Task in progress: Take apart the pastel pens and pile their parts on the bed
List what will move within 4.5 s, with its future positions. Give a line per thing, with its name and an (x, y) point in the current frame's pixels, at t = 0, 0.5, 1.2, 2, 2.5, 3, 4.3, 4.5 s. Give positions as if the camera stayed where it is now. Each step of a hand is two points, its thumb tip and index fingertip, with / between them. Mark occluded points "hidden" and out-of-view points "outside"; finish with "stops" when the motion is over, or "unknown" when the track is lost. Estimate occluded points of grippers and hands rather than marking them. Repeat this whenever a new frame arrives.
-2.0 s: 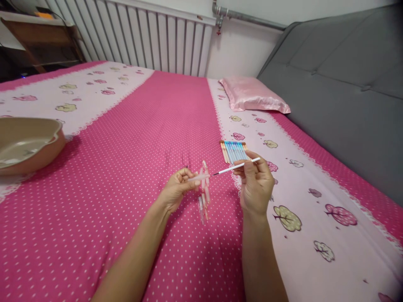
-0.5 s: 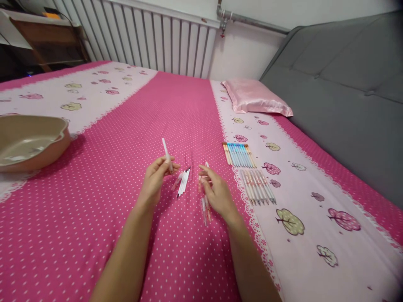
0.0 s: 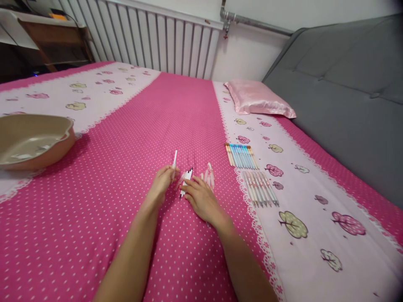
white pen refill: (174, 163) (182, 168) (184, 168) (187, 168) (203, 181) stops
translucent pink pen grip section: (173, 174) (179, 179) (180, 179) (183, 178) (195, 187) (198, 188) stops
pastel pink pen barrel: hidden hidden hidden (210, 172) (230, 162) (225, 162) (215, 166) (215, 166)
left hand: (176, 170)/(178, 172) (185, 173)/(185, 177) (188, 174)/(188, 177) (188, 173)/(190, 177) (199, 186)/(198, 194) (200, 188)/(202, 196) (202, 187)/(201, 197) (205, 187)/(204, 197)
right hand: (187, 194)/(179, 186) (197, 187)/(195, 189) (201, 186)/(206, 176) (204, 181)/(208, 168) (226, 166)/(240, 152) (221, 168)/(234, 151) (210, 173)/(221, 153) (210, 173)/(221, 153)

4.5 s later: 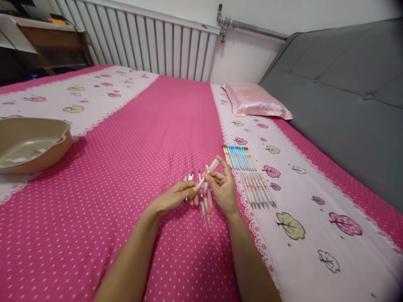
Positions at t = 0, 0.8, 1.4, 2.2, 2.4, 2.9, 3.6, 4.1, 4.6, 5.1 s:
left hand: (201, 190)/(200, 199) (206, 194)/(203, 197) (204, 191)/(207, 200) (203, 192)/(208, 200) stops
right hand: (206, 176)/(218, 156) (206, 176)/(215, 160) (208, 176)/(210, 160) (208, 177)/(207, 162) (207, 178)/(207, 162) (204, 181)/(206, 166) stops

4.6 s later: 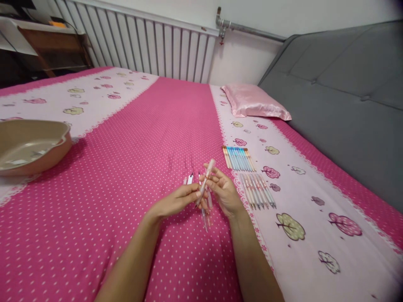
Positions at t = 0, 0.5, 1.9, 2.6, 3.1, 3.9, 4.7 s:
translucent pink pen grip section: (201, 195) (201, 194) (200, 195) (201, 194) (202, 189) (203, 187) (203, 185)
left hand: (204, 194)/(211, 202) (205, 195)/(210, 203) (204, 194)/(212, 203) (206, 194)/(209, 202) (207, 191)/(208, 198) (208, 192)/(203, 197) (208, 190)/(208, 186)

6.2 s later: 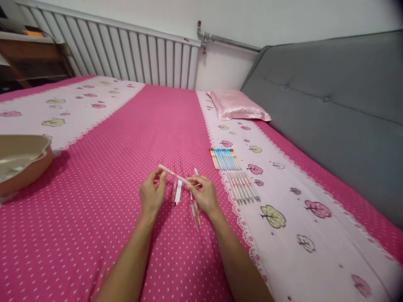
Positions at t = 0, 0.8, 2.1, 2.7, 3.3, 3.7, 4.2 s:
translucent pink pen grip section: (183, 180) (250, 231) (248, 228) hidden hidden hidden hidden
pastel pink pen barrel: (167, 170) (244, 219) (243, 219) (232, 195) (231, 192) hidden hidden
left hand: (165, 175)/(165, 172) (139, 262)/(126, 234) (141, 275)/(130, 245) (140, 269)/(130, 243) (139, 270)/(131, 243) (139, 272)/(130, 244) (138, 274)/(130, 245)
right hand: (188, 186)/(186, 181) (258, 241)/(253, 231) (256, 236)/(251, 224) (238, 204)/(236, 196) (237, 202)/(236, 196) (227, 204)/(227, 195) (216, 208)/(214, 199)

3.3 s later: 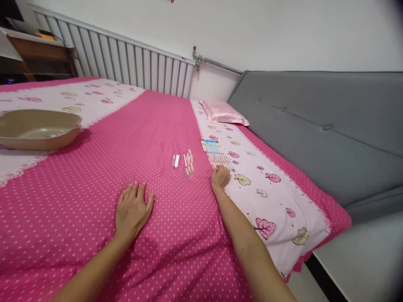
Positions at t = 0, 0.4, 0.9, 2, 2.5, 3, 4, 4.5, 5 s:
bunch of white pen refills: (177, 160) (177, 160) (177, 160) (175, 160) (176, 169) (177, 170) (180, 174) stops
bunch of pink pen barrels: (190, 163) (190, 163) (190, 163) (181, 165) (183, 183) (186, 182) (194, 181) (200, 183) (205, 184)
right hand: (217, 168)/(217, 166) (210, 168)/(210, 163) (202, 171)/(201, 167) (171, 161)/(176, 156) (176, 172)/(174, 167) unknown

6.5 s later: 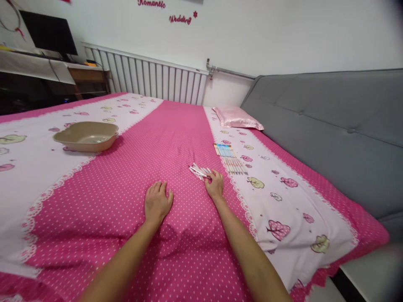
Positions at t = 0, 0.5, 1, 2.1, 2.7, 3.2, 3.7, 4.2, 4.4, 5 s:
white pen refill: hidden hidden (227, 170) hidden (192, 184) (202, 175) (203, 175) (228, 171) (227, 172) (230, 174)
right hand: (207, 180)/(205, 175) (207, 175)/(206, 174) (227, 177)/(227, 173) (202, 176)/(199, 172) (196, 182)/(191, 180) (208, 176)/(206, 173) (208, 175)/(206, 177) (227, 176)/(223, 174) (227, 176)/(222, 175) (229, 177)/(225, 177)

